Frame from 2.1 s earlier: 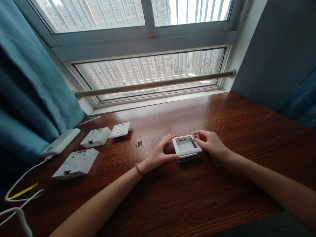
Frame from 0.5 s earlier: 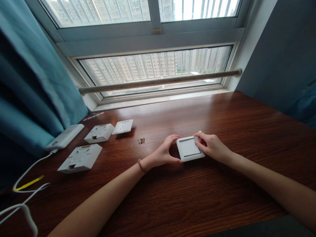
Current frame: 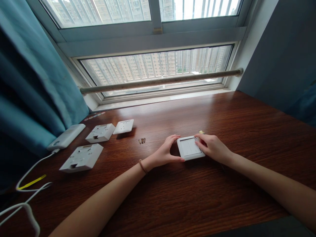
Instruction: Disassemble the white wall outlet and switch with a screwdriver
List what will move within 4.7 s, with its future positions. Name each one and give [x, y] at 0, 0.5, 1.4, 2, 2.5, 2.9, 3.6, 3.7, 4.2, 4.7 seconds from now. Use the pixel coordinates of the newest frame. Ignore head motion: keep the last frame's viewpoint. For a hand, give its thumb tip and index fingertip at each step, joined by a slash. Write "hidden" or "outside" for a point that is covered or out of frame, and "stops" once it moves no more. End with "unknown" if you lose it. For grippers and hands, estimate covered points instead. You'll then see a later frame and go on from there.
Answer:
white rocker switch with cover frame: [191, 148] [190, 148] [193, 152] [192, 158] [192, 159] [191, 160] [184, 149] [185, 145] [185, 142] [185, 141]
left hand: [184, 163]/[183, 138] [185, 163]/[183, 137] [185, 167]/[185, 142] [182, 145]/[180, 150] [182, 146]/[179, 152] [181, 146]/[179, 152] [174, 138]/[178, 143] [174, 139]/[177, 143] [177, 144]/[178, 140] [177, 144]/[175, 140]
right hand: [197, 142]/[194, 139] [197, 142]/[193, 139] [198, 140]/[194, 140] [196, 143]/[196, 148] [195, 145]/[196, 151] [195, 146]/[197, 151] [195, 140]/[197, 144] [197, 138]/[198, 142] stops

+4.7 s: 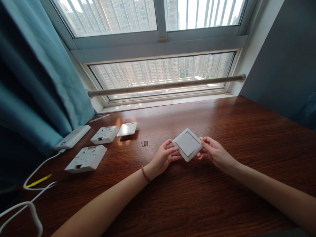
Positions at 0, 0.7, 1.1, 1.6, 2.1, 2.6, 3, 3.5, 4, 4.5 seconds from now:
white rocker switch with cover frame: [188, 145] [186, 145] [186, 146] [186, 146] [185, 146] [172, 139] [125, 147] [119, 150] stops
left hand: [179, 148]/[177, 143] [179, 149]/[181, 144] [179, 149]/[181, 144] [180, 147]/[181, 143] [179, 146]/[180, 141] [166, 140]/[167, 137] [120, 151]/[119, 149] [116, 153]/[114, 153] stops

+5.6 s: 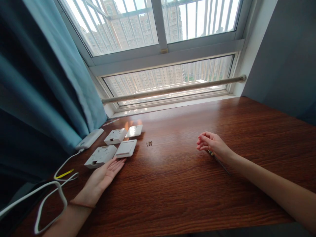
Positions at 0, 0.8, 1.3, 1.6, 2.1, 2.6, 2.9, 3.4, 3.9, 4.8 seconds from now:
yellow and gray screwdriver: [211, 153] [193, 155] [173, 150] [153, 145] [149, 148] stops
right hand: [199, 135]/[200, 139] [196, 155]/[191, 154] [194, 160]/[187, 156] [194, 157]/[188, 154] [194, 158]/[187, 155] [193, 159]/[187, 157] [193, 159]/[188, 158] [192, 160]/[187, 159] [179, 178]/[176, 147] [176, 181]/[167, 167]

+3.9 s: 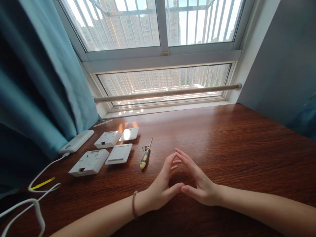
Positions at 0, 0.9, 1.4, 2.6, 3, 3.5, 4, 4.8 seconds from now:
left hand: [183, 185]/[177, 155] [192, 185]/[195, 174] stops
right hand: [181, 190]/[178, 155] [178, 194]/[167, 178] [178, 193]/[167, 180] stops

